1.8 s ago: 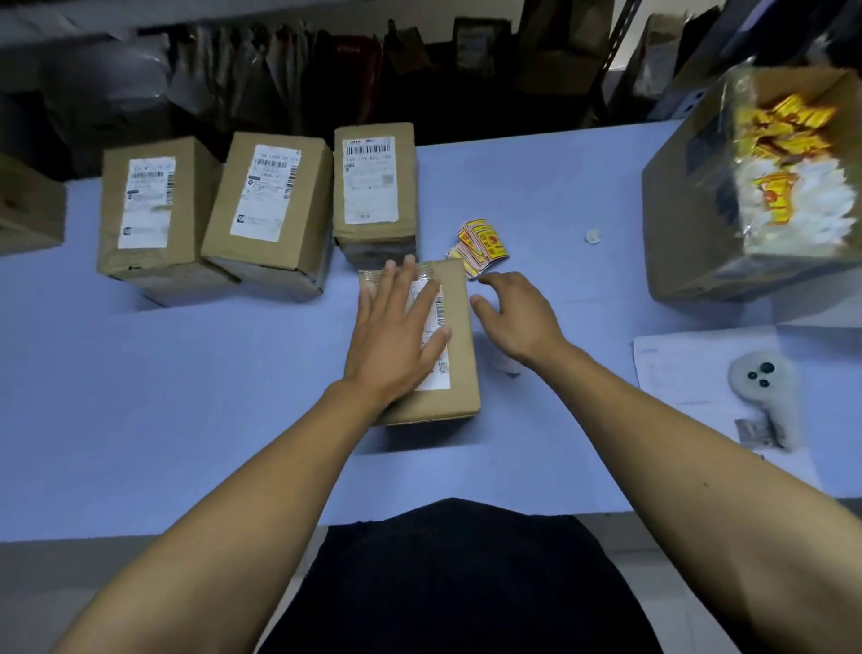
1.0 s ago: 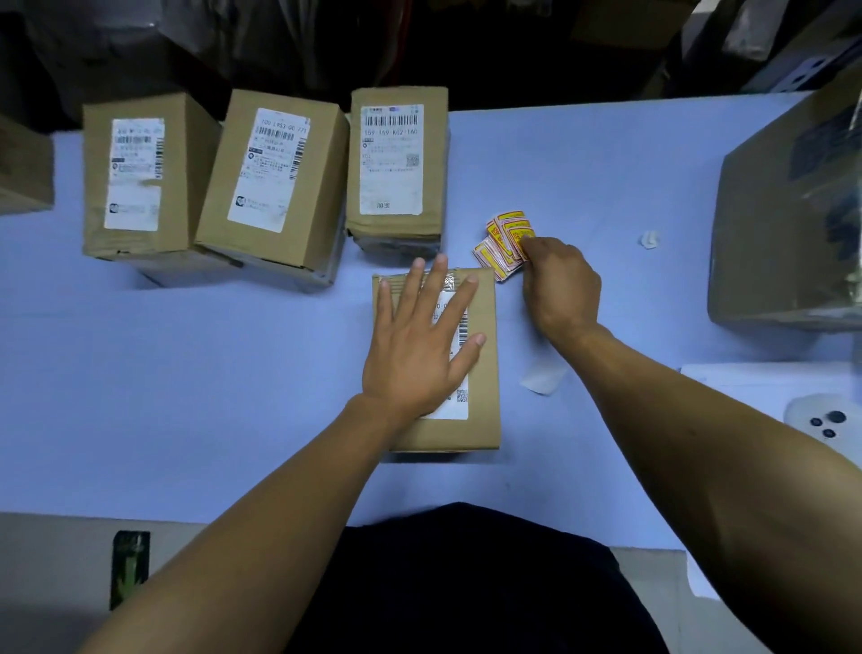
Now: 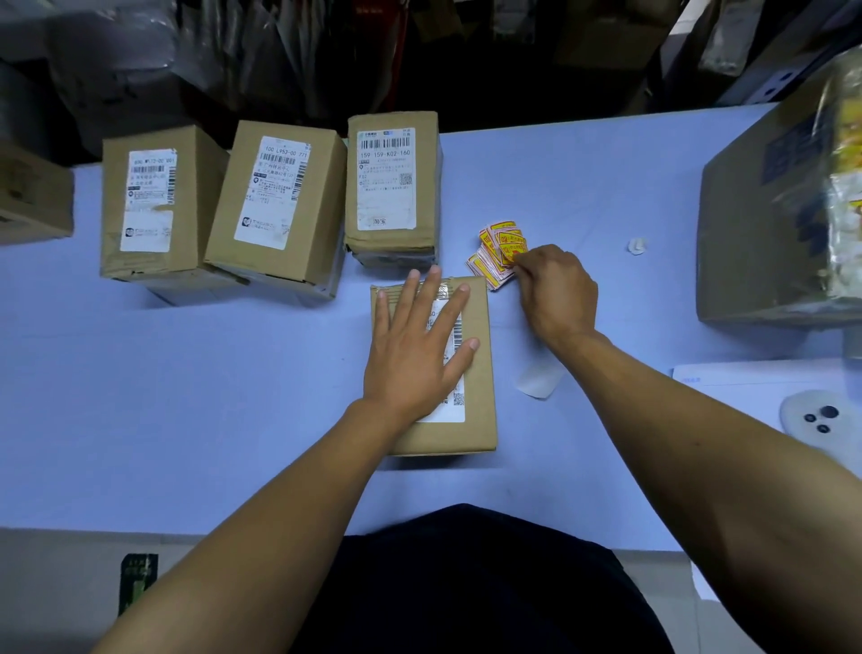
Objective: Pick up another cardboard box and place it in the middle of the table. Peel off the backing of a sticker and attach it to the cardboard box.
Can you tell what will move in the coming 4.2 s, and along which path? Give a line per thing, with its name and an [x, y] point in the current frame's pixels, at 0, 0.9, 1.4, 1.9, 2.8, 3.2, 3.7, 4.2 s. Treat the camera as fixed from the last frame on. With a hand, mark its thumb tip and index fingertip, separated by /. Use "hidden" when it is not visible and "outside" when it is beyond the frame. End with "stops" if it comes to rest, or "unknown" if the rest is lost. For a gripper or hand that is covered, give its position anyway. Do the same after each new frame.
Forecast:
yellow and red fragile sticker: [512, 245] [451, 304] [407, 324] [390, 335] [420, 351] [421, 348] [425, 356] [425, 357]
left hand: [469, 337]/[459, 288] [440, 334]/[464, 329] [395, 346]/[413, 340] [394, 354]/[393, 348] [400, 377]/[411, 371] [399, 370]/[411, 364] [406, 376]/[417, 375] [406, 379]/[416, 372]
right hand: [526, 263]/[521, 264] [459, 325]/[449, 315] [424, 338]/[413, 350] [413, 362]/[404, 381] [418, 373]/[405, 387] [417, 367]/[405, 377] [425, 372]/[412, 387] [422, 377]/[409, 393]

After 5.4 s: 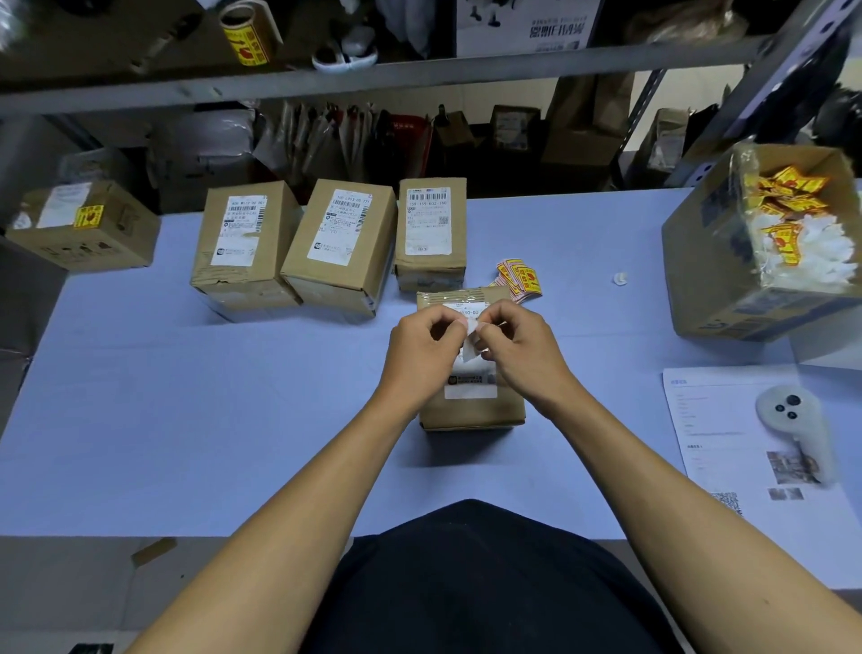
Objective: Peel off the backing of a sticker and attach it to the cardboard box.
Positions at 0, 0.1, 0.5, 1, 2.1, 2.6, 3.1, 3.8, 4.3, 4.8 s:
yellow and red fragile sticker: [466, 337] [466, 328] [461, 323] [481, 322] [479, 335] [492, 307] [486, 316] [467, 355] [472, 313] [476, 325]
white sticker backing paper: hidden [480, 340] [557, 348] [553, 381] hidden hidden hidden [547, 392] stops
left hand: [458, 324]/[468, 333] [449, 324]/[463, 328] [433, 320]/[448, 325] [455, 311]/[466, 317] [461, 324]/[472, 331] [454, 323]/[460, 326] [467, 310]/[473, 315] [458, 340]/[462, 340] [476, 329]/[473, 329] [463, 338]/[466, 335]
right hand: [484, 326]/[479, 335] [497, 326]/[490, 336] [575, 347]/[564, 358] [558, 389]/[569, 387] [478, 338]/[470, 315] [492, 317]/[489, 311] [488, 327]/[490, 322] [475, 339]/[474, 341] [483, 324]/[489, 317] [500, 320]/[495, 310]

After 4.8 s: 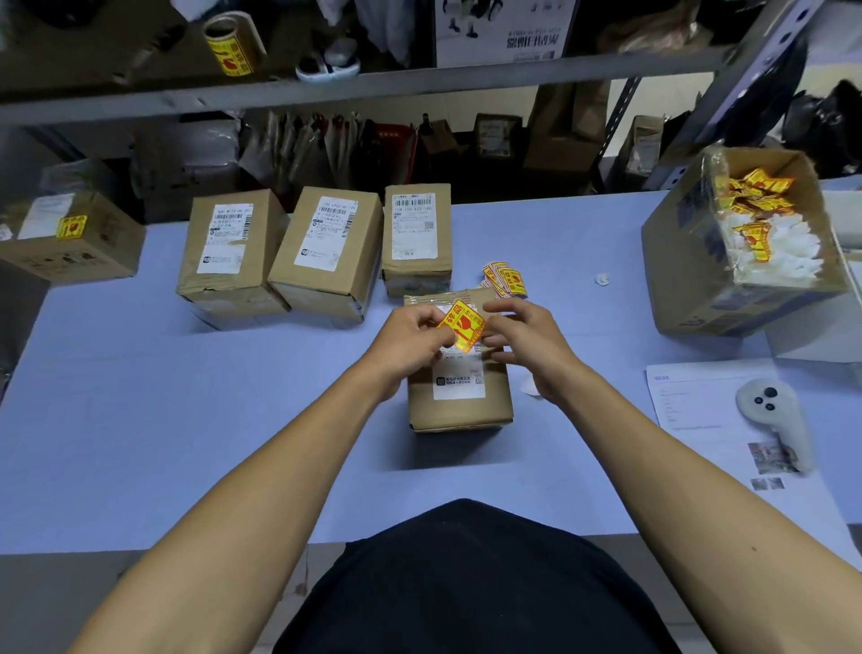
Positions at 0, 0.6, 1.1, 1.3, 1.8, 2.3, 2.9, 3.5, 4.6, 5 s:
yellow and red fragile sticker: [462, 325] [470, 344] [483, 344] [481, 357] [490, 383] [493, 400] stops
left hand: [449, 338]/[452, 334] [458, 346]/[456, 348] [453, 332]/[456, 349] [469, 352]/[466, 352] [469, 372]/[470, 381] [469, 390]/[468, 405] [479, 389]/[473, 398] [474, 390]/[453, 355] [487, 408]/[442, 338] [480, 408]/[431, 333]
right hand: [486, 320]/[480, 310] [476, 342]/[480, 342] [490, 341]/[495, 343] [487, 353]/[492, 356] [503, 381]/[504, 383] [498, 398]/[521, 382] [504, 396]/[524, 394] [501, 383]/[518, 395] [505, 379]/[508, 400] [501, 386]/[509, 408]

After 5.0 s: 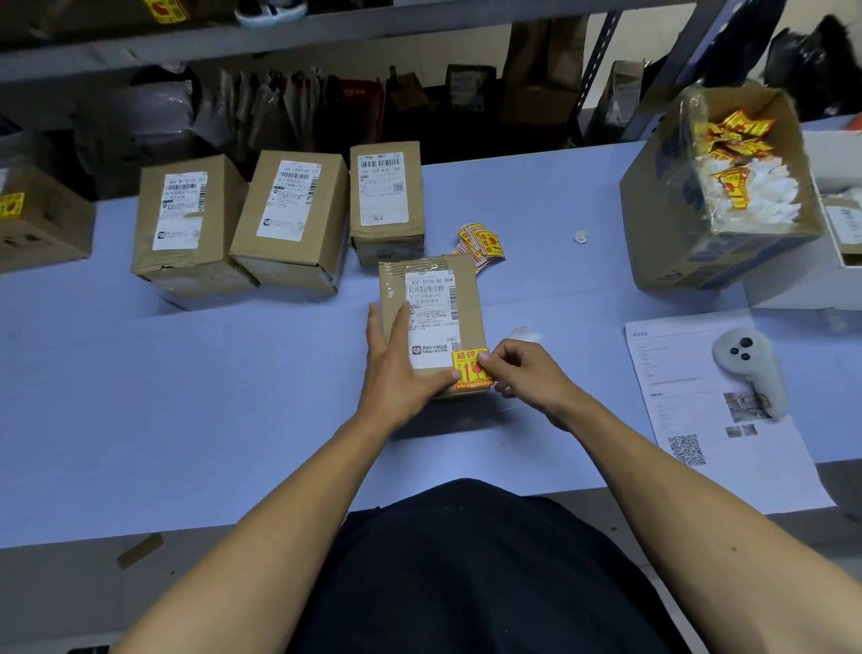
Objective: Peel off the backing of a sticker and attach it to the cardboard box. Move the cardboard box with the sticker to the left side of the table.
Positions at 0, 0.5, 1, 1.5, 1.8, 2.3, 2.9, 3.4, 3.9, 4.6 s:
cardboard box with white shipping label: [434, 325] [435, 329] [428, 340] [349, 387] [230, 455] [106, 478] [12, 356] outside [59, 186] [104, 208]
yellow and red fragile sticker: [471, 369] [472, 371] [474, 374] [399, 419] [281, 493] [155, 515] [53, 378] [16, 283] [69, 213] hidden
left hand: [458, 374]/[403, 301] [433, 355]/[371, 316] [421, 364]/[400, 346] [333, 412]/[315, 390] [197, 498]/[188, 465] [38, 526]/[43, 480] outside outside [16, 188]/[19, 174] [69, 219]/[53, 186]
right hand: [478, 351]/[487, 372] [475, 353]/[488, 327] [479, 350]/[469, 330] [395, 397]/[388, 369] [259, 475]/[288, 422] [130, 495]/[139, 454] [1, 363]/outside outside [29, 185]/[45, 168] [85, 205]/[112, 199]

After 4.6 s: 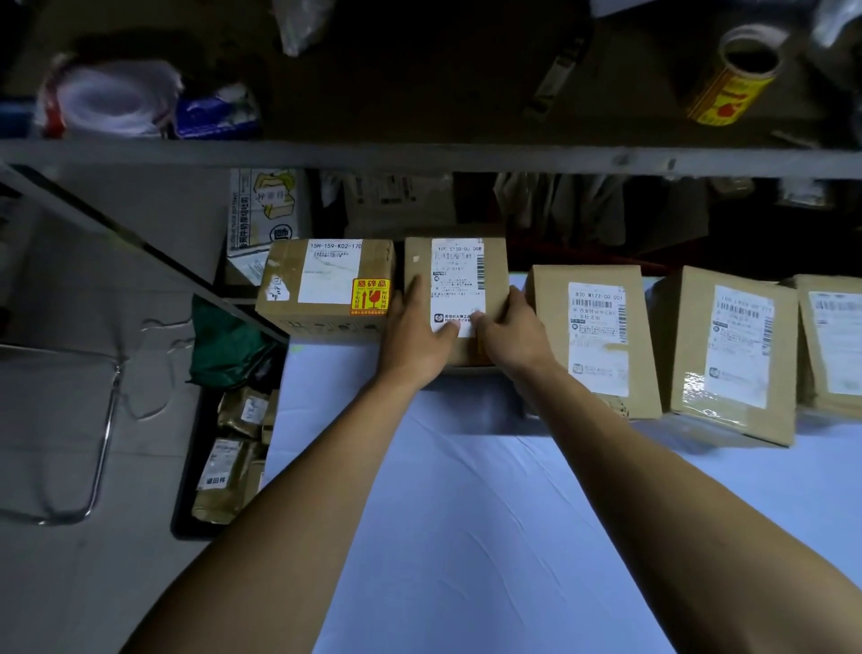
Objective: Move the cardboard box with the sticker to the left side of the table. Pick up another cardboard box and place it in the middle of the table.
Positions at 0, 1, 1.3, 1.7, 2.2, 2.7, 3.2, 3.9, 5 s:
labelled cardboard box with torn edge: [595, 344] [595, 344] [595, 344] [586, 354] [581, 434] [570, 421] [596, 501] outside outside
left hand: [451, 324]/[426, 276] [554, 383]/[541, 324] [584, 376]/[550, 316] [592, 392]/[532, 345] [572, 469]/[539, 429] [559, 433]/[541, 398] [594, 534]/[571, 473] outside outside
right hand: [479, 313]/[491, 301] [630, 390]/[649, 333] [628, 376]/[664, 320] [621, 390]/[664, 342] [629, 491]/[650, 436] [632, 439]/[628, 399] [666, 549]/[664, 470] outside outside

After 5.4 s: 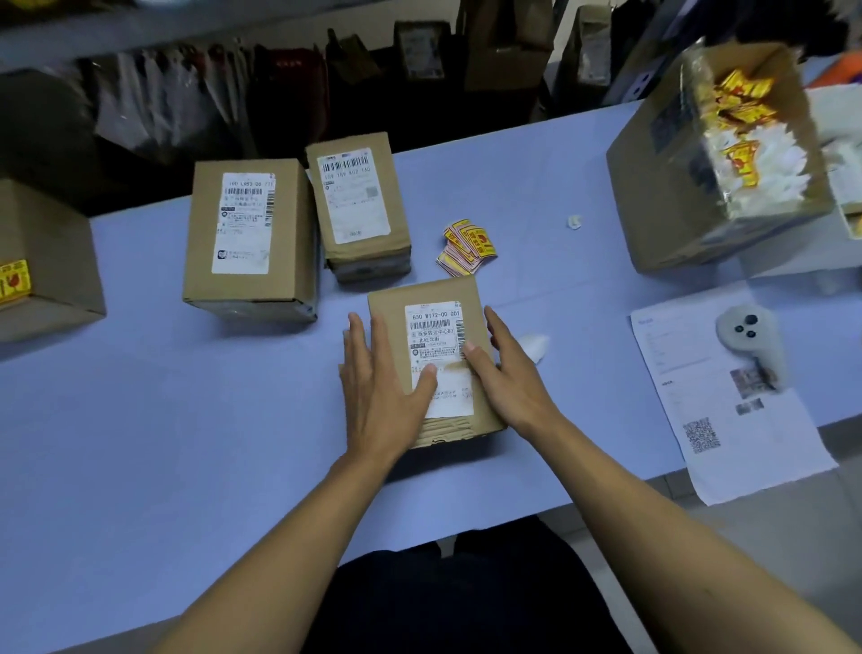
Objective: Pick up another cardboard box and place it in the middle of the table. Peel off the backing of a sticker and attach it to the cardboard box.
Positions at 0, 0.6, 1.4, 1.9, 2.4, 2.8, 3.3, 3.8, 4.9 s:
yellow and red fragile sticker: [478, 241] [478, 241] [473, 234] [479, 239] [486, 261] [462, 288] [427, 332] [390, 328] [414, 348]
left hand: [429, 360]/[374, 312] [455, 335]/[432, 286] [452, 336]/[429, 286] [454, 333]/[431, 284] [467, 324]/[447, 283] [454, 302]/[466, 291] [430, 335]/[441, 324] [398, 330]/[403, 328] [412, 358]/[421, 345]
right hand: [463, 340]/[474, 304] [488, 272]/[486, 240] [502, 259]/[494, 255] [497, 249]/[492, 254] [505, 253]/[493, 242] [472, 285]/[462, 290] [448, 318]/[450, 329] [426, 348]/[427, 359] [415, 345]/[415, 363]

